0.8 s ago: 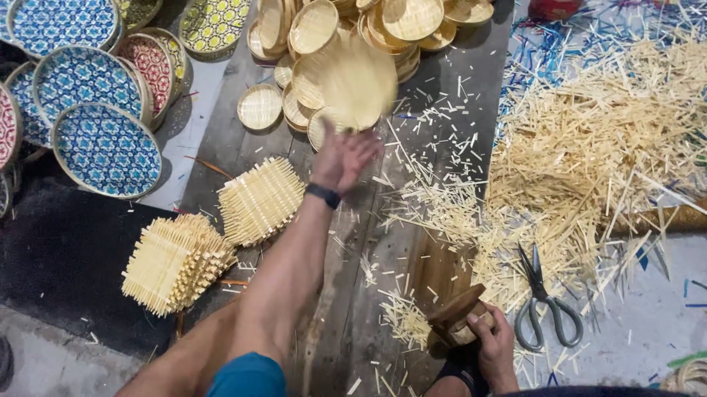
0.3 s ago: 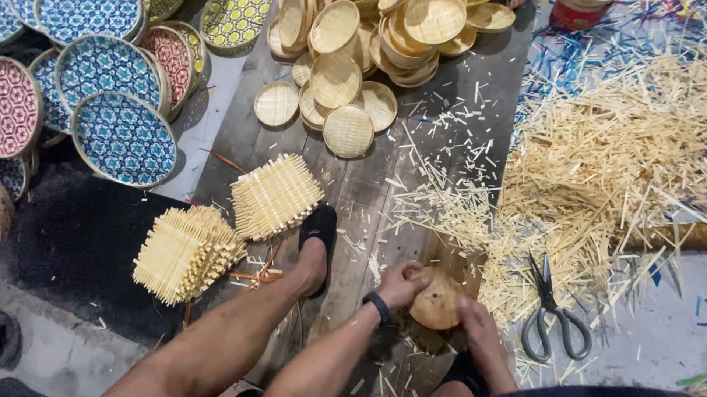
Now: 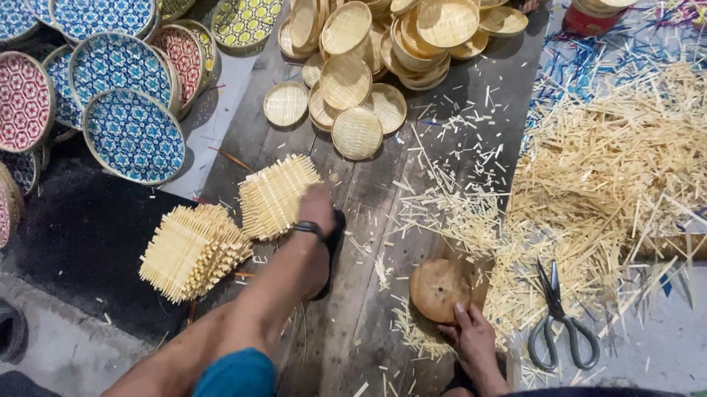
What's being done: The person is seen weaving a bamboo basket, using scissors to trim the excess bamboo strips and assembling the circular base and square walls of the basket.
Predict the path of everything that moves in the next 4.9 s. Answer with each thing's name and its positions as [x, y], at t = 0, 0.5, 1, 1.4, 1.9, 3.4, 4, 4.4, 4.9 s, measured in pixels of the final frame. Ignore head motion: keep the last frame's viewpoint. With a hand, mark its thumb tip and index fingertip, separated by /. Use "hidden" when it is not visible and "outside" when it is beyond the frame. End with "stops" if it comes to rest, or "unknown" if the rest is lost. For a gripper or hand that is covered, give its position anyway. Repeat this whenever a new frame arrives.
square woven bamboo mat: [277, 194] [296, 189] [444, 287] [435, 282] [470, 293] stops
thin bamboo rim hoop: hidden hidden hidden hidden outside [481, 326] [481, 322] [475, 306] [464, 296]
left hand: [325, 214]/[325, 195] [288, 175]/[286, 174] [431, 333]/[437, 325] [397, 281]/[391, 277] [396, 249]/[388, 240] [455, 267]/[462, 286] [475, 270]/[475, 292] [463, 253]/[472, 257] [434, 281]/[431, 270]
right hand: [461, 304]/[453, 301] [465, 304]/[457, 300] [465, 304]/[466, 304] [452, 301]/[461, 302] outside [545, 312]/[530, 332] [529, 300]/[527, 326] [538, 315]/[534, 317] [495, 310]/[503, 307]

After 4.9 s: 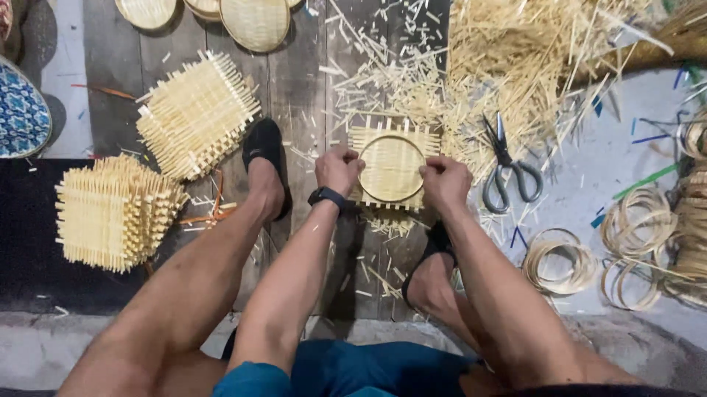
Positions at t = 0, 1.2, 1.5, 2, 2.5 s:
square woven bamboo mat: [392, 164] [392, 164] [392, 164] [398, 181] [391, 179]
thin bamboo rim hoop: [392, 169] [392, 184] [399, 185] [398, 186] [387, 180]
left hand: [360, 165]/[354, 156] [363, 166]/[359, 162] [397, 148]/[398, 144] [397, 150]/[393, 155] [386, 156]/[386, 140]
right hand: [423, 171]/[429, 165] [420, 179]/[427, 176] [385, 206]/[383, 219] [419, 165]/[423, 172] [495, 135]/[502, 142]

